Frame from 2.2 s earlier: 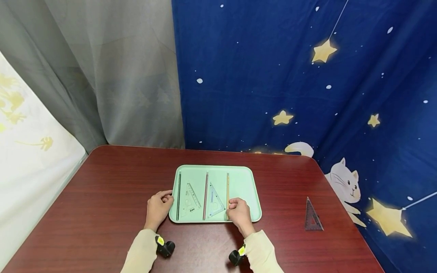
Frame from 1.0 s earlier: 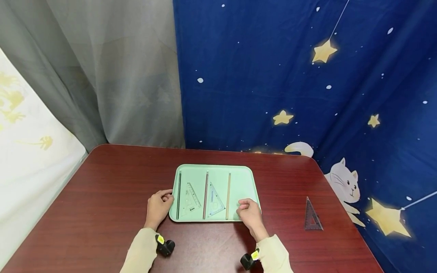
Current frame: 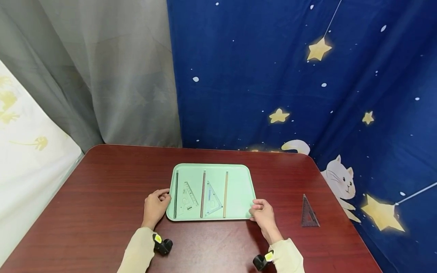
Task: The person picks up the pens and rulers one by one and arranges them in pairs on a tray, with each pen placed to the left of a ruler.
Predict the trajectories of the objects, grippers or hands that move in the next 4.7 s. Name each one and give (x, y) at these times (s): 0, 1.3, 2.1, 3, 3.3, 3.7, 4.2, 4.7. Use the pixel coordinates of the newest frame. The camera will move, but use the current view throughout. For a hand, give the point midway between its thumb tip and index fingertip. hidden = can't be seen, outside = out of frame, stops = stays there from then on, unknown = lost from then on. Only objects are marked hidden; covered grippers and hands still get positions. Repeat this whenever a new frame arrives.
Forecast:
right hand: (248, 208) (265, 215) (278, 218) (294, 218) (298, 219) (300, 221) (300, 221) (303, 221)

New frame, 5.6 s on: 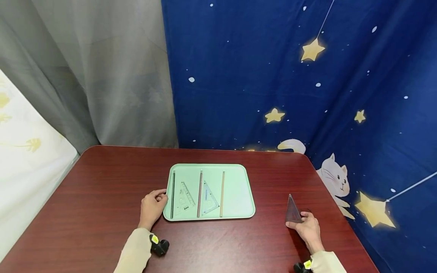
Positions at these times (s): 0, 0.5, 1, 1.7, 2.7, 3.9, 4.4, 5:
translucent green triangle ruler: (293, 212) (282, 216) (277, 216) (271, 213) (246, 203) (234, 201) stops
right hand: (291, 219) (285, 221) (282, 220) (277, 214) (253, 202) (241, 201) stops

